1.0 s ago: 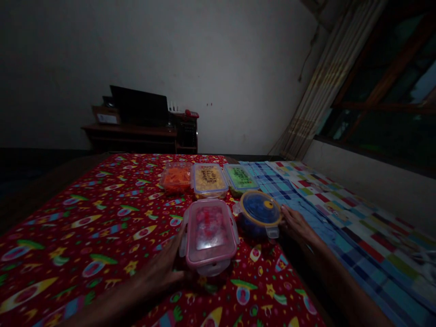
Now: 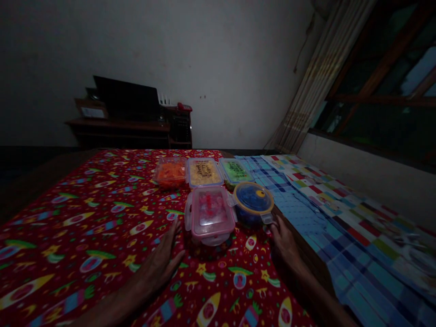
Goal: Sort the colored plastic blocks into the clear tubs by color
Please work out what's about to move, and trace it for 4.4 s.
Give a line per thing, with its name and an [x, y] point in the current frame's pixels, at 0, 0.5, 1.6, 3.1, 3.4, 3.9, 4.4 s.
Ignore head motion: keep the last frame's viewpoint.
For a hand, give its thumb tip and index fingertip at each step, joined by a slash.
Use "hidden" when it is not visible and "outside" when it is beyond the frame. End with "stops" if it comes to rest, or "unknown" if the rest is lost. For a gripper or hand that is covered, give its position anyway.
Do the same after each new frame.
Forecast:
left hand: [182, 249]/[176, 221] [173, 270]/[183, 247] [161, 273]/[173, 259] [200, 215]/[198, 216] [198, 214]/[197, 216] [180, 220]/[179, 219] [138, 262]/[144, 258]

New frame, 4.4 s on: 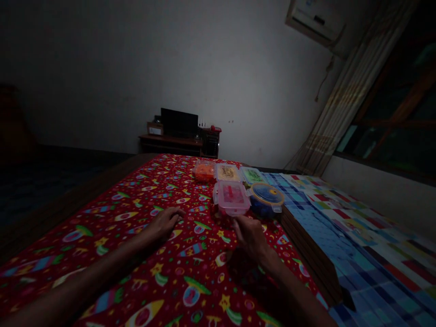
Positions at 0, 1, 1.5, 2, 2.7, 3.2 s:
right hand: [235, 223]/[232, 228] [186, 249]/[188, 250] stops

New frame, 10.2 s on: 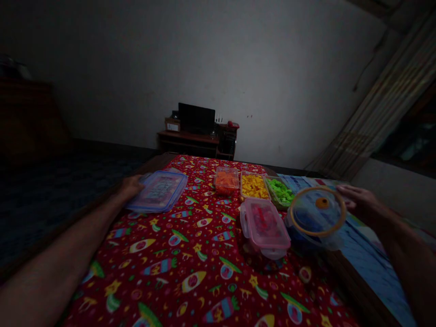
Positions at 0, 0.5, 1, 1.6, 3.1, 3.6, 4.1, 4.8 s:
pink-rimmed rectangular lid: [265, 223] [265, 223] [260, 221] [262, 222] hidden hidden [157, 185] [157, 185]
round yellow-rimmed lid: hidden [302, 208] [277, 210] [267, 215] hidden hidden [162, 185] [162, 185]
small clear lid: [227, 177] [227, 177] [227, 177] [227, 177] [227, 177] [227, 177] [225, 177] [221, 166]

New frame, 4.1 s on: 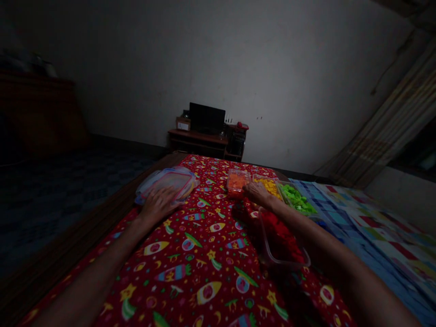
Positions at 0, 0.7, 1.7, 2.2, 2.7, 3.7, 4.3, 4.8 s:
pink-rimmed rectangular lid: [170, 183] [170, 183] [170, 183] [169, 183] [168, 178] [161, 176] stops
small clear lid: [238, 180] [235, 168] hidden hidden hidden hidden hidden hidden
clear tub for yellow blocks: [268, 188] [268, 188] [268, 188] [268, 188] [268, 188] [268, 188] [273, 189] [247, 182]
clear tub for green blocks: [296, 200] [296, 200] [296, 200] [296, 200] [296, 200] [296, 200] [304, 195] [300, 188]
left hand: [180, 204]/[180, 194] [189, 195]/[187, 182] [159, 181]/[158, 179] [175, 205]/[180, 189] [177, 197]/[179, 181] [257, 199]/[253, 206] [268, 188]/[267, 188] [237, 182]/[232, 170]
right hand: [247, 190]/[246, 192] [248, 165]/[244, 166] [258, 207]/[251, 201] [277, 231]/[267, 223] [297, 243]/[286, 234] unknown

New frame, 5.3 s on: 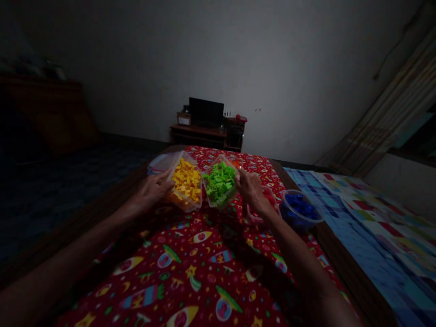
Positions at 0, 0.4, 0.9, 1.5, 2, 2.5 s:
clear tub for yellow blocks: [185, 182] [187, 185] [179, 177] [178, 175] [181, 175] [187, 176]
clear tub for green blocks: [221, 183] [207, 180] [200, 177] [205, 174] [208, 166] [217, 161]
left hand: [178, 181]/[175, 171] [190, 187]/[183, 173] [183, 190]/[177, 174] [181, 190]/[174, 173] [183, 193]/[179, 174] [182, 194]/[184, 176]
right hand: [238, 177]/[236, 176] [205, 187]/[203, 181] [196, 195]/[186, 183] [205, 194]/[195, 181] [209, 189]/[200, 175] [215, 181]/[210, 167]

